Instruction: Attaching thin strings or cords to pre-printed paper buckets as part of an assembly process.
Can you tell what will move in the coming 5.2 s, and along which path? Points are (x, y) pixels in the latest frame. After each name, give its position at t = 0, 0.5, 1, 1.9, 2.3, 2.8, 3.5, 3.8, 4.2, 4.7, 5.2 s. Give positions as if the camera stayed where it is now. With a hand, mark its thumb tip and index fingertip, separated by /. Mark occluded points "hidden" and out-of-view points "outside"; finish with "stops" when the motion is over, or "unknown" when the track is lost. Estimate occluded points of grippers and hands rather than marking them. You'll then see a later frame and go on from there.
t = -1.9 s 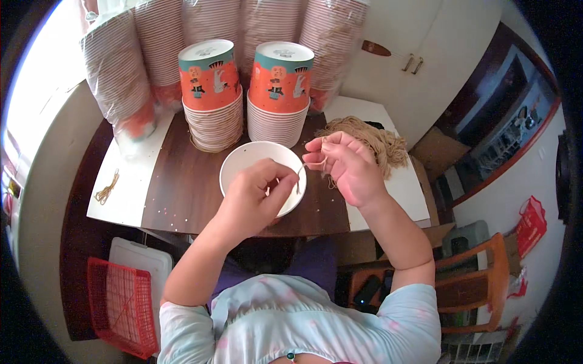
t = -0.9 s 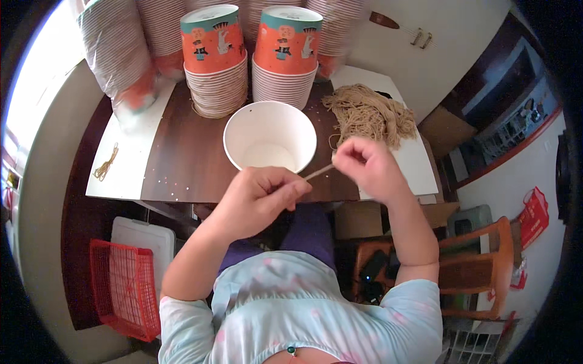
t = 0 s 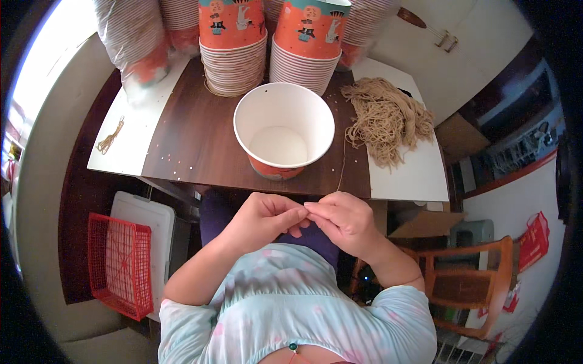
orange printed paper bucket with white interior: (283, 130) (283, 130) (283, 130) (299, 145) (303, 146) (294, 115) (260, 114) (265, 111) (265, 116) (261, 119) (238, 113)
thin tan twine string: (339, 186) (341, 188) (341, 44) (332, 121) (331, 120) (292, 136) (293, 159) (294, 176) (260, 161) (252, 170) (245, 168)
left hand: (303, 210)/(310, 217) (304, 222)/(303, 222) (256, 95)/(252, 73) (250, 125)/(256, 123) (253, 134)/(258, 128) (254, 143)/(256, 145) (246, 169)/(249, 168) (256, 170)/(259, 156) (255, 171)/(256, 161) (250, 169)/(243, 162) (243, 166)/(231, 161)
right hand: (313, 216)/(309, 205) (315, 222)/(317, 215) (328, 51)/(325, 52) (270, 129)/(272, 133) (265, 128)/(269, 136) (306, 156)/(306, 128) (287, 162)/(291, 141) (259, 199)/(256, 188) (284, 180)/(280, 160) (271, 179)/(270, 173) (251, 170)/(243, 164)

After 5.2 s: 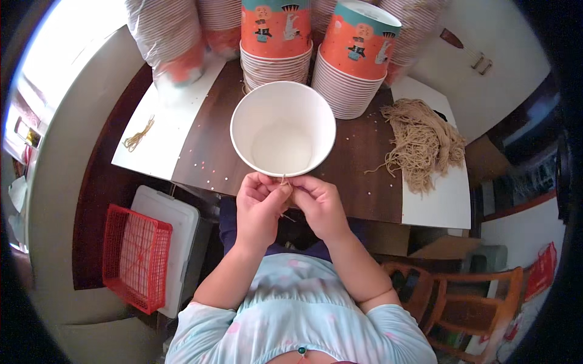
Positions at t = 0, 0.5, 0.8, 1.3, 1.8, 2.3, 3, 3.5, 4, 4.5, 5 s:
orange printed paper bucket with white interior: (283, 130) (282, 129) (283, 129) (277, 126) (283, 123) (287, 117) (278, 116) (286, 132) (292, 187) (332, 136) (335, 143)
thin tan twine string: (285, 187) (292, 183) (295, 185) (290, 175) (291, 170) (284, 166) (283, 164) (305, 200) (320, 194) (331, 201) (348, 214)
left hand: (284, 185)/(271, 177) (283, 184)/(276, 177) (288, 188)/(289, 182) (284, 182)/(284, 176) (277, 174)/(277, 169) (277, 168)/(276, 164) (271, 168)/(270, 166) (294, 217)/(297, 214) (303, 208)/(309, 209) (332, 214)/(336, 212) (340, 225)/(343, 219)
right hand: (291, 189)/(283, 181) (304, 177)/(286, 175) (301, 177)/(288, 171) (299, 166)/(289, 171) (308, 165)/(300, 166) (294, 170)/(296, 166) (295, 167)/(293, 162) (300, 179)/(298, 172) (327, 178)/(321, 165) (326, 190)/(327, 180) (335, 199)/(341, 185)

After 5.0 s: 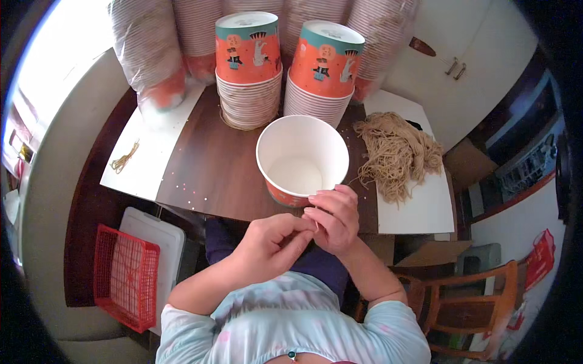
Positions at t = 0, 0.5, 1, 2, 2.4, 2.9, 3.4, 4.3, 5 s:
orange printed paper bucket with white interior: (301, 161) (305, 173) (307, 177) (302, 174) (294, 250) (284, 208) (288, 198) (286, 194) (285, 208)
thin tan twine string: (316, 227) (294, 225) (313, 164) (301, 193) (282, 203) (340, 219) (345, 212) (331, 219) (338, 226)
left hand: (307, 237)/(310, 232) (276, 230)/(280, 228) (292, 165)/(299, 167) (282, 200)/(285, 164) (284, 212)/(281, 162) (261, 165)/(261, 156) (246, 170)/(256, 161) (240, 171)/(252, 156) (266, 163)/(262, 163)
right hand: (304, 214)/(308, 201) (333, 208)/(329, 201) (327, 165)/(319, 164) (295, 201)/(290, 171) (292, 216)/(285, 194) (304, 166)/(303, 162) (313, 165)/(315, 163) (327, 171)/(330, 170) (313, 172)/(315, 172)

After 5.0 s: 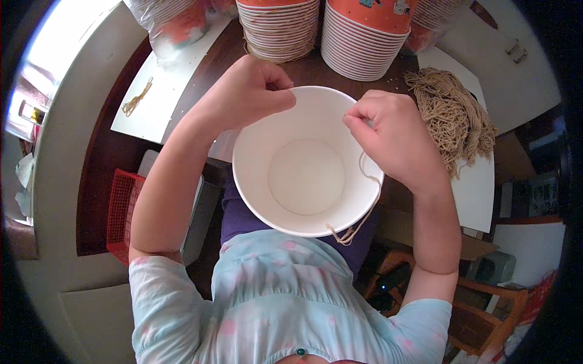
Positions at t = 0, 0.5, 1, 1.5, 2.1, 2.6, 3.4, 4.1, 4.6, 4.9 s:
orange printed paper bucket with white interior: (308, 161) (350, 142) (352, 144) (353, 141) (342, 141) (342, 140) (361, 123) (339, 110) (344, 111) (331, 113)
thin tan twine string: (373, 198) (418, 173) (316, 118) (308, 117) (402, 130) (400, 129) (326, 126) (300, 129) (297, 134) (287, 143)
left hand: (289, 98)/(286, 98) (301, 121)/(299, 103) (308, 130)/(314, 109) (294, 128)/(298, 115) (276, 105)/(283, 95) (277, 105)/(286, 96) (293, 123)/(290, 118) (293, 127)/(307, 128) (286, 143)/(288, 139) (277, 156)/(273, 150)
right hand: (352, 118)/(354, 118) (353, 80)/(355, 73) (324, 126)/(319, 125) (314, 123)/(309, 123) (310, 113)/(310, 116) (306, 109)/(305, 112) (320, 135)/(315, 97) (314, 136)/(318, 125) (314, 146)/(317, 136) (302, 167)/(308, 173)

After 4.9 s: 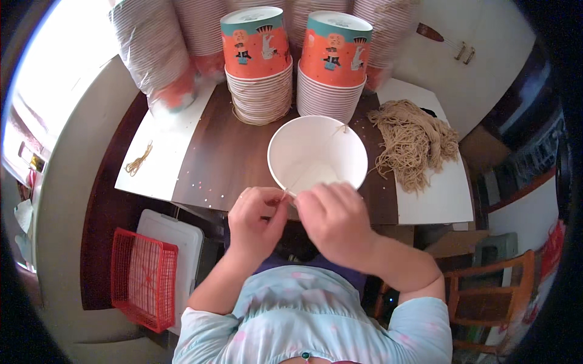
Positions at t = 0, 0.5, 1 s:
orange printed paper bucket with white interior: (317, 162) (278, 148) (285, 143)
thin tan twine string: (290, 188) (284, 192) (267, 193)
left hand: (283, 199)/(280, 196) (283, 198)/(281, 194) (264, 200)/(271, 196)
right hand: (304, 204)/(309, 207) (299, 199)/(298, 188) (285, 193)/(272, 192)

